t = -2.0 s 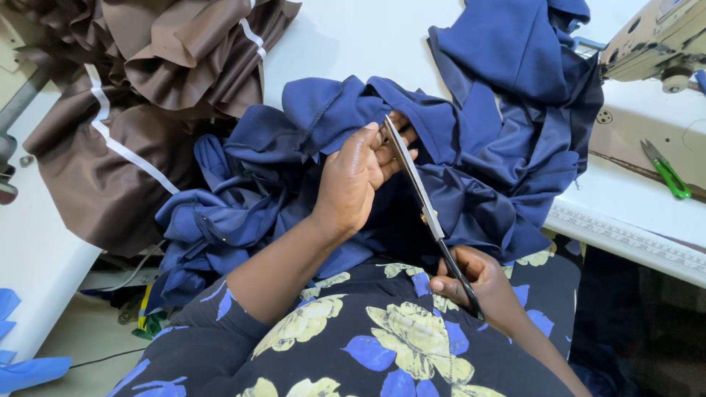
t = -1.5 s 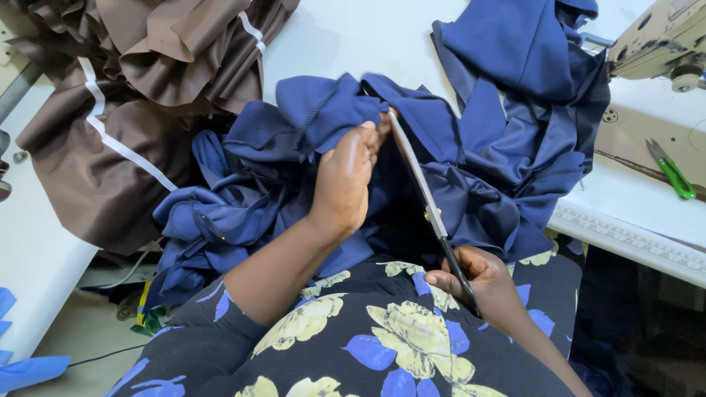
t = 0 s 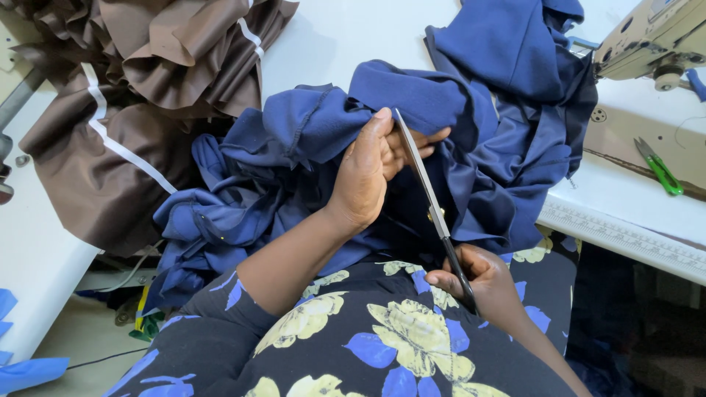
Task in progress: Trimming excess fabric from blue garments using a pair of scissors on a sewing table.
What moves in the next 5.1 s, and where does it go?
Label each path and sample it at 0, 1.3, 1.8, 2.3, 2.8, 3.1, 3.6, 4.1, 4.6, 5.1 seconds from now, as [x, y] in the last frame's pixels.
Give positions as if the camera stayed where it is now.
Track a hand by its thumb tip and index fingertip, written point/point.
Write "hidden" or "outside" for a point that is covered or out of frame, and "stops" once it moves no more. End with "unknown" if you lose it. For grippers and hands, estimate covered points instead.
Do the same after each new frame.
large black-handled scissors: [437, 216] [465, 213] [475, 208] [450, 210] [468, 206] [483, 209] [504, 210] [467, 216] [446, 218] [449, 215]
navy blue garment: [441, 132] [443, 115] [439, 115] [448, 109] [437, 123] [434, 119] [442, 99] [443, 113] [446, 109] [448, 110]
left hand: [385, 112]/[425, 119] [377, 79]/[413, 79] [368, 77]/[412, 79] [386, 91]/[442, 95] [406, 109]/[410, 109] [423, 93]/[412, 108] [397, 30]/[394, 50] [406, 77]/[421, 104] [391, 79]/[442, 89] [405, 91]/[455, 109]
right hand: [428, 277]/[452, 281] [451, 274]/[463, 278] [452, 270]/[465, 274] [440, 273]/[455, 279] [448, 269]/[461, 276] [461, 272]/[471, 281] [474, 273]/[481, 279] [451, 286]/[457, 275] [439, 284]/[452, 279] [437, 281]/[455, 283]

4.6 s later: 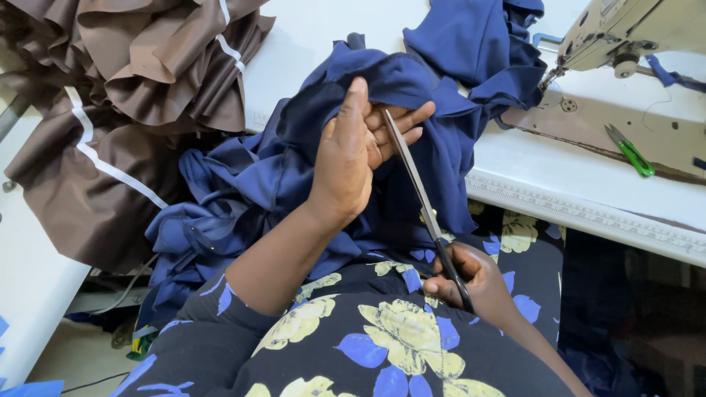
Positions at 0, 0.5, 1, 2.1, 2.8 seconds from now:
large black-handled scissors: [429, 216] [432, 213] [460, 202] [457, 211] [429, 211]
navy blue garment: [414, 110] [416, 111] [407, 129] [395, 92] [393, 95]
left hand: [358, 84]/[410, 91] [372, 96]/[423, 110] [389, 98]/[373, 99] [354, 80]/[383, 88] [357, 91]/[398, 97]
right hand: [425, 281]/[438, 276] [424, 278]/[442, 279] [438, 265]/[452, 272] [440, 282]/[446, 268] [423, 270]/[438, 272]

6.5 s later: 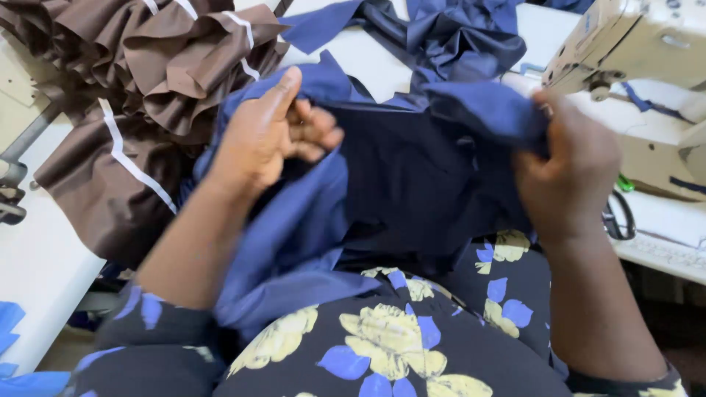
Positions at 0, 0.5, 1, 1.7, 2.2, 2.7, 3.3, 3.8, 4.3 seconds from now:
large black-handled scissors: [613, 205] [613, 205] [595, 161] [494, 217] [430, 206] [429, 207] [464, 206] [442, 207] [443, 208]
navy blue garment: [386, 165] [388, 178] [403, 166] [402, 172] [393, 169] [396, 169] [396, 172] [405, 154] [407, 155]
left hand: [296, 72]/[305, 114] [372, 130]/[379, 156] [418, 108]/[441, 116] [384, 105]/[404, 125] [368, 106]/[395, 135] [369, 110]/[399, 140] [447, 137]/[438, 175] [362, 100]/[420, 106] [366, 107]/[407, 112]
right hand: [520, 126]/[526, 99] [482, 214]/[481, 189] [606, 217]/[622, 205] [484, 286]/[483, 281] [434, 273]/[451, 281] [428, 271]/[450, 278] [451, 274]/[457, 262] [435, 278]/[448, 276] [431, 275]/[454, 280]

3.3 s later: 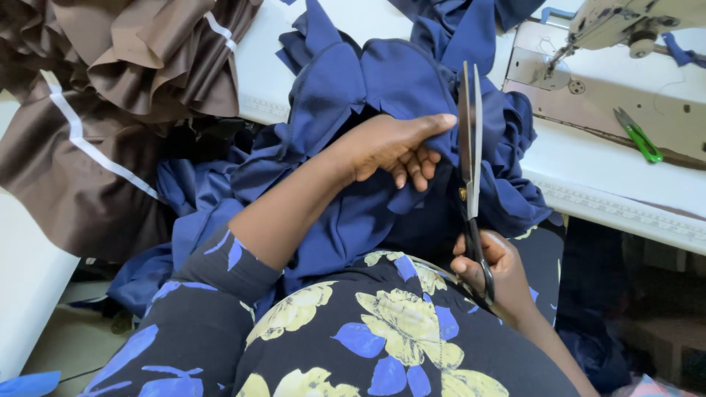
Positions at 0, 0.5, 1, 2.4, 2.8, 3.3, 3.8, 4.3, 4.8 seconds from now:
large black-handled scissors: [470, 196] [444, 202] [446, 202] [518, 123] [308, 115] [400, 162] [469, 197] [439, 202] [438, 202]
navy blue garment: [392, 154] [401, 135] [404, 135] [313, 137] [260, 186] [405, 156] [411, 168] [403, 167] [403, 169]
left hand: [451, 113]/[440, 155] [347, 70]/[418, 75] [352, 80]/[403, 81] [50, 8]/[105, 13] outside [292, 50]/[308, 114] [375, 74]/[396, 88] [363, 82]/[403, 96] [358, 88]/[404, 83]
right hand: [452, 262]/[459, 247] [436, 269]/[449, 264] [431, 264]/[455, 268] [461, 179]/[477, 165] [356, 177]/[363, 159] [639, 196]/[646, 204] [459, 277]/[463, 259] [433, 271]/[448, 267] [430, 266]/[451, 270]

